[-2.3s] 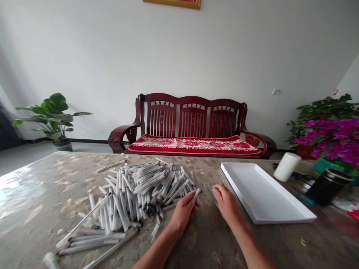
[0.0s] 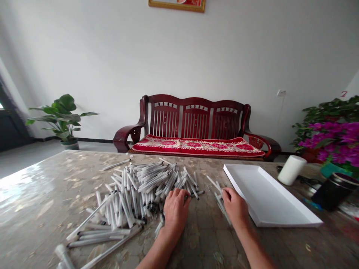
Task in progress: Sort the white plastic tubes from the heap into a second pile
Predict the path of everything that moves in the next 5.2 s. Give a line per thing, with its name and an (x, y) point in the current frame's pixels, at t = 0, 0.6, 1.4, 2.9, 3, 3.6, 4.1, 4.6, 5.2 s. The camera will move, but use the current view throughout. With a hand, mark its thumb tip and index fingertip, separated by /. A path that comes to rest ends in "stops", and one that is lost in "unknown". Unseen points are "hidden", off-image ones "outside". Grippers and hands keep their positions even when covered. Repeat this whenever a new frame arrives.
left hand: (188, 198)/(189, 196) (190, 200)/(192, 200) (189, 186)/(188, 188) (188, 186)/(188, 191) (188, 186)/(188, 191) (186, 186)/(186, 190) (189, 188)/(190, 189) (184, 185)/(186, 190) (182, 185)/(181, 188)
right hand: (222, 191)/(220, 192) (198, 197)/(200, 199) (207, 192)/(205, 204) (207, 193)/(204, 200) (206, 194)/(205, 201) (211, 195)/(208, 193) (204, 195)/(204, 205) (205, 196)/(203, 201) (209, 194)/(209, 197)

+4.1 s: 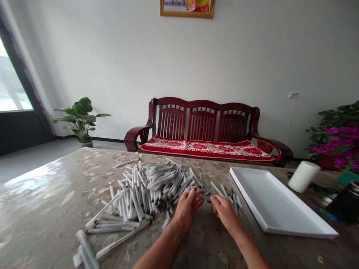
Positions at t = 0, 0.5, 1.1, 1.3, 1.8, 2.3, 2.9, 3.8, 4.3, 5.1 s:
white plastic tube with dark tip: (197, 194) (197, 194) (199, 192) (197, 192) (190, 186) (199, 194) (203, 199) hidden hidden hidden
left hand: (195, 188)/(196, 189) (190, 185)/(192, 190) (188, 184)/(188, 187) (189, 185)/(187, 188) (179, 182)/(178, 186) (194, 186)/(192, 190) (183, 182)/(183, 187) (194, 195)/(196, 192) (193, 207)/(199, 202) (196, 191)/(196, 193)
right hand: (210, 196)/(210, 206) (210, 197)/(209, 202) (215, 196)/(214, 198) (218, 194)/(217, 196) (237, 189)/(235, 189) (216, 196)/(212, 197) (205, 202)/(206, 211) (208, 206)/(202, 204) (211, 200)/(204, 194) (211, 196)/(209, 205)

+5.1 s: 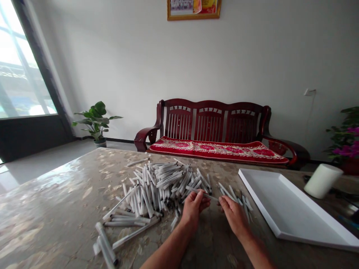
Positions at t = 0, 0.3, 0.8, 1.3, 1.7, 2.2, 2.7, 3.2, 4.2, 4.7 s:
white plastic tube with dark tip: (203, 194) (202, 194) (202, 194) (201, 193) (202, 193) (201, 194) (197, 193) (201, 193) (204, 197) (205, 202)
left hand: (204, 191)/(204, 193) (204, 191)/(202, 194) (203, 190)/(201, 195) (204, 191)/(202, 194) (204, 191)/(202, 194) (204, 191)/(202, 195) (200, 189)/(198, 194) (202, 190)/(200, 194) (209, 197)/(209, 198) (195, 189)/(196, 193)
right hand: (219, 197)/(217, 206) (219, 199)/(217, 204) (219, 197)/(216, 202) (218, 198)/(216, 199) (219, 196)/(214, 199) (218, 196)/(214, 204) (223, 200)/(219, 196) (219, 197)/(216, 202) (213, 202)/(211, 211) (209, 206)/(208, 214)

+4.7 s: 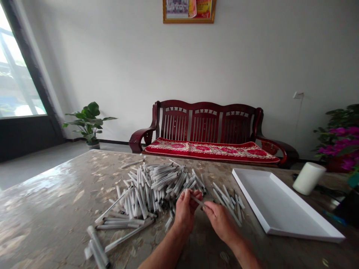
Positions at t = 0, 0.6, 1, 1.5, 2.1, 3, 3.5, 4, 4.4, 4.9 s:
white plastic tube with dark tip: (199, 202) (216, 200) hidden hidden hidden hidden hidden hidden hidden hidden
white plastic tube with dark tip: hidden hidden hidden (200, 198) (202, 187) (210, 184) (198, 197) (193, 200) stops
bunch of white plastic tubes: (119, 223) (119, 223) (119, 223) (119, 223) (124, 227) (129, 203) (127, 207) stops
few white tubes with dark ends: (98, 247) (98, 247) (98, 247) (98, 247) (97, 245) (117, 209) (119, 214) stops
left hand: (190, 189)/(191, 193) (202, 198)/(198, 188) (200, 204)/(201, 193) (191, 216)/(199, 204) (132, 238)/(123, 213) (142, 196)/(142, 185) (201, 197)/(199, 193) (197, 198)/(197, 199) stops
right hand: (203, 206)/(202, 213) (220, 202)/(219, 203) (206, 208)/(200, 205) (209, 206)/(201, 198) (206, 197)/(201, 187) (219, 190)/(216, 188) (210, 201)/(210, 200) (212, 200)/(208, 201) (210, 203)/(209, 203) (210, 202)/(208, 200)

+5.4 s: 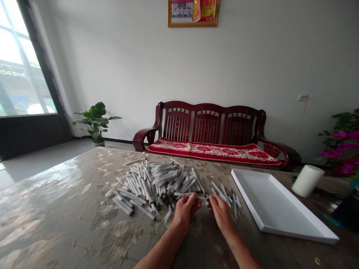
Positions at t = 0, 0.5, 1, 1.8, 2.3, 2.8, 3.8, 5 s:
white plastic tube with dark tip: (191, 196) (191, 195) (188, 193) (189, 191) (197, 199) (207, 193) hidden hidden
left hand: (196, 192)/(195, 195) (196, 192)/(194, 195) (193, 189)/(192, 193) (193, 188)/(191, 191) (190, 187)/(195, 188) (181, 184)/(184, 189) (197, 193)/(196, 193) (192, 188)/(193, 191)
right hand: (209, 196)/(206, 199) (207, 196)/(204, 202) (210, 198)/(207, 194) (228, 194)/(227, 196) unknown

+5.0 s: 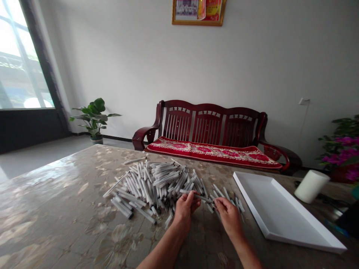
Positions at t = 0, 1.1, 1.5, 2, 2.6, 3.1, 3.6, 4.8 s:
white plastic tube with dark tip: (196, 195) (197, 195) (197, 196) (194, 195) (189, 192) (201, 199) (198, 202) hidden
left hand: (195, 191)/(196, 194) (197, 191)/(196, 194) (196, 191)/(195, 195) (195, 190)/(193, 194) (188, 187)/(188, 190) (205, 198)/(205, 200) (185, 188)/(187, 196) (181, 201)/(186, 198)
right hand: (215, 200)/(212, 205) (215, 199)/(212, 198) (215, 200)/(211, 201) (219, 200)/(214, 197) (239, 199)/(238, 199) (211, 203)/(211, 215) (207, 208)/(207, 212) (197, 217)/(191, 205)

